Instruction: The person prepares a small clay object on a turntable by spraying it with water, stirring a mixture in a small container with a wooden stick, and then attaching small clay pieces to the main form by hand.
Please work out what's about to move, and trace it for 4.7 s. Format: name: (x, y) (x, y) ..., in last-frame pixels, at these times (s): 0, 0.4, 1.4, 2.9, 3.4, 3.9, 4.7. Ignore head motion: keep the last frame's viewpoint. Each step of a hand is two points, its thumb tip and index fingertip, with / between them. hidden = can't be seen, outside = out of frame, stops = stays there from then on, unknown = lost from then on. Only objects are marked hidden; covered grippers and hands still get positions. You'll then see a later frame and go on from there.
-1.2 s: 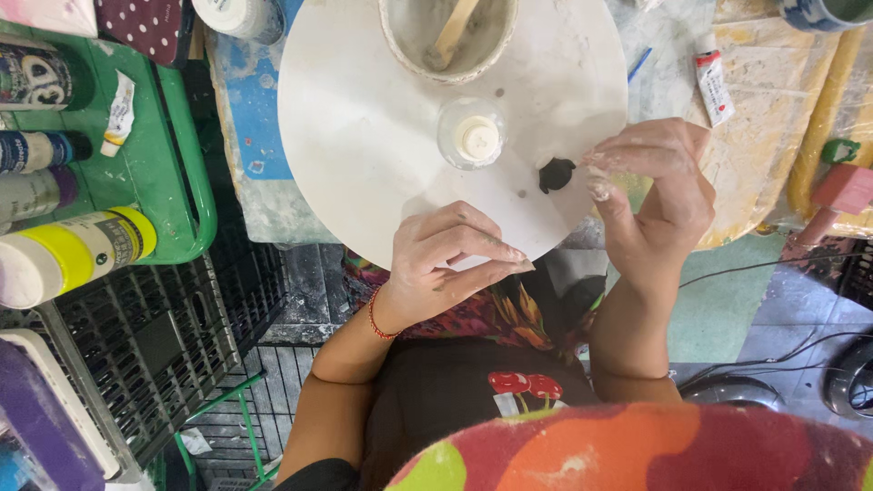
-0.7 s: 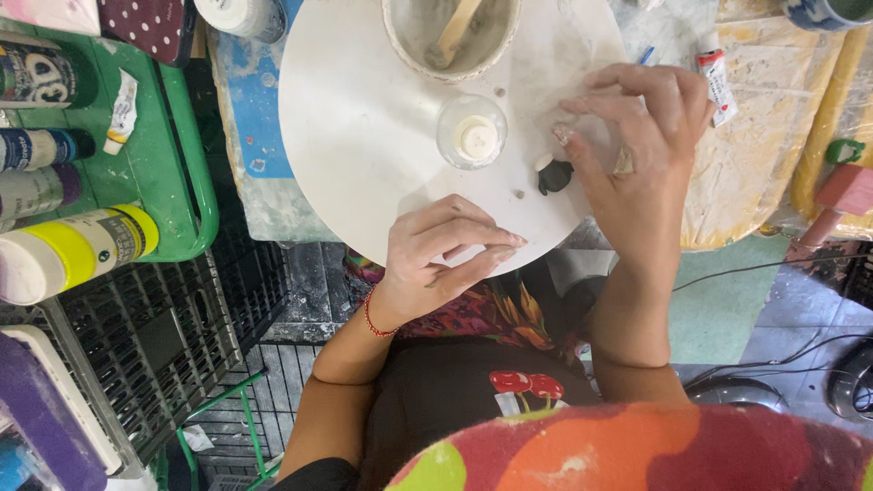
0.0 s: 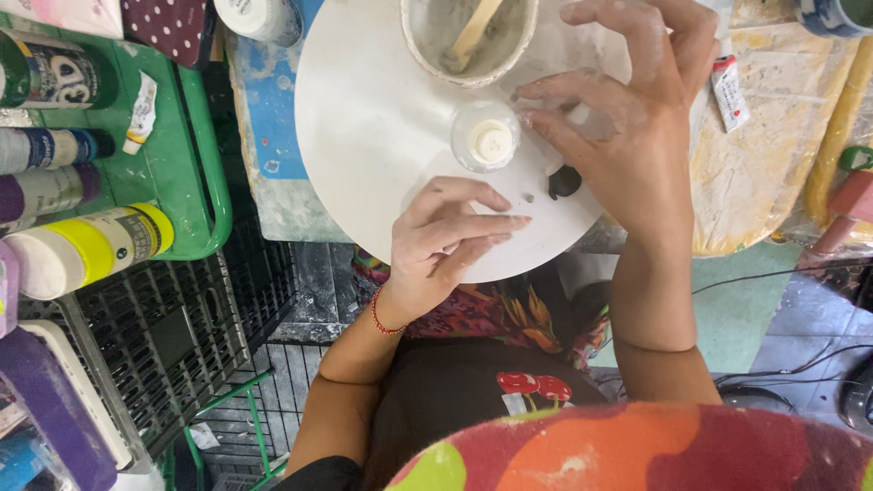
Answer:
tiny gray clay bit: hidden hidden (511, 241) (537, 219) (539, 214) (544, 207) (543, 199)
left hand: (501, 241)/(512, 224) (517, 275)/(503, 251) (451, 250)/(501, 241) (474, 266)/(491, 212) stops
right hand: (542, 129)/(542, 104) (544, 136)/(545, 93) (511, 263)/(539, 246) (534, 231)/(560, 212) (536, 228)/(561, 206) (581, 219)/(563, 212) (602, 222)/(557, 205)

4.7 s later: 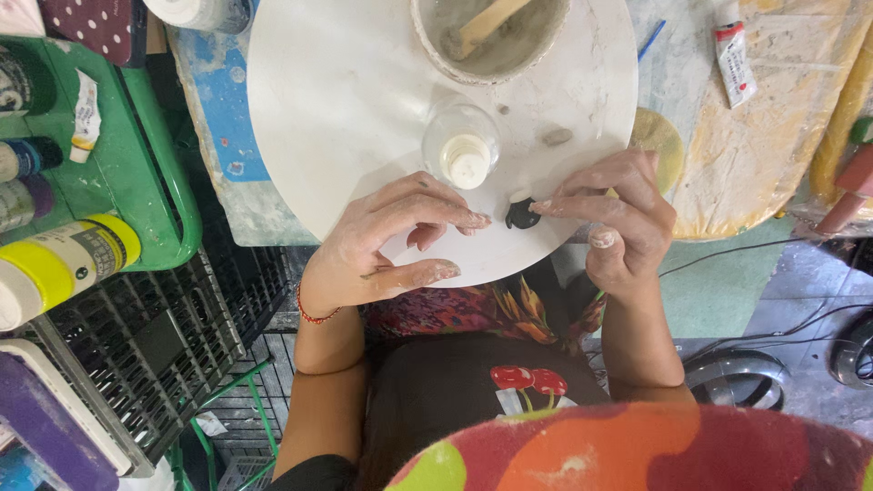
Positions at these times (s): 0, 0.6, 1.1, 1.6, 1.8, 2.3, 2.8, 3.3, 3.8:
left hand: (458, 276)/(472, 221) (460, 275)/(472, 220) (479, 265)/(488, 216) (484, 237)/(497, 200) (488, 236)/(504, 208) (473, 227)/(448, 181) (461, 239)/(428, 204) (464, 202)/(457, 175) (464, 158)/(467, 143)
right hand: (597, 229)/(547, 203) (588, 230)/(546, 202) (590, 242)/(546, 202) (601, 236)/(575, 187) (602, 226)/(577, 188) (557, 208)/(578, 194) (484, 237)/(487, 234) (558, 95)/(569, 75) (528, 36)/(531, 8)

